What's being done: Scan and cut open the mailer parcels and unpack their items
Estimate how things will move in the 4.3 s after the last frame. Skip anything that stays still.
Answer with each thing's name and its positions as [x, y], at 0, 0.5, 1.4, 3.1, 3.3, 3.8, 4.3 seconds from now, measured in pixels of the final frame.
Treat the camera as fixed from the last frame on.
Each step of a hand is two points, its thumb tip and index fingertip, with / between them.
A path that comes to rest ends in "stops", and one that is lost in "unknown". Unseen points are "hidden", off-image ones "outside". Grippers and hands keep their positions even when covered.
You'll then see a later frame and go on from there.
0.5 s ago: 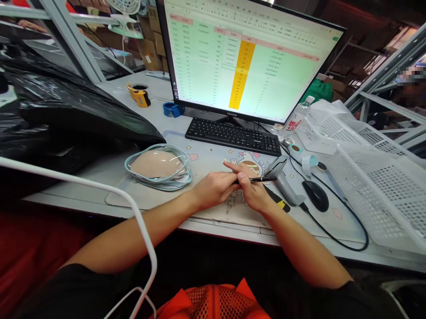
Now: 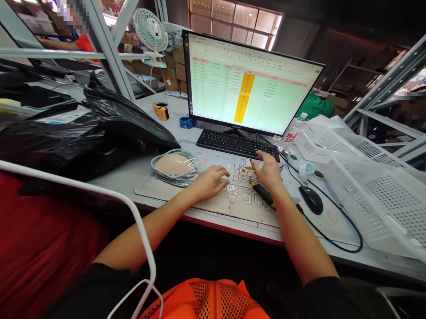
clear blue-edged pouch with beige pad: [176, 167] [180, 170] [187, 175] [197, 179] [199, 180] [199, 180] [198, 161]
left hand: [228, 182]/[228, 178] [171, 180]/[170, 159] [173, 182]/[177, 166] [189, 190]/[193, 171] [190, 193]/[193, 173] [194, 178]/[188, 163] [194, 162]/[191, 160]
right hand: [250, 163]/[252, 154] [232, 189]/[232, 187] [233, 190]/[232, 188] [196, 176]/[200, 178] [215, 182]/[213, 178] [211, 183]/[216, 174] [212, 179]/[218, 175]

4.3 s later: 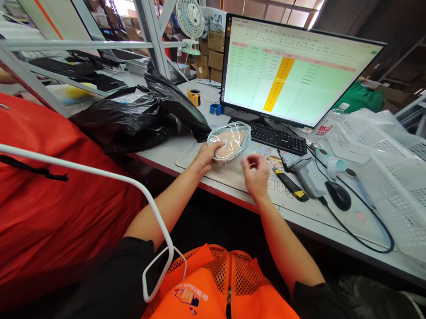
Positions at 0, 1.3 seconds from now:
right hand: [242, 157]/[247, 155] [240, 165]/[238, 163]

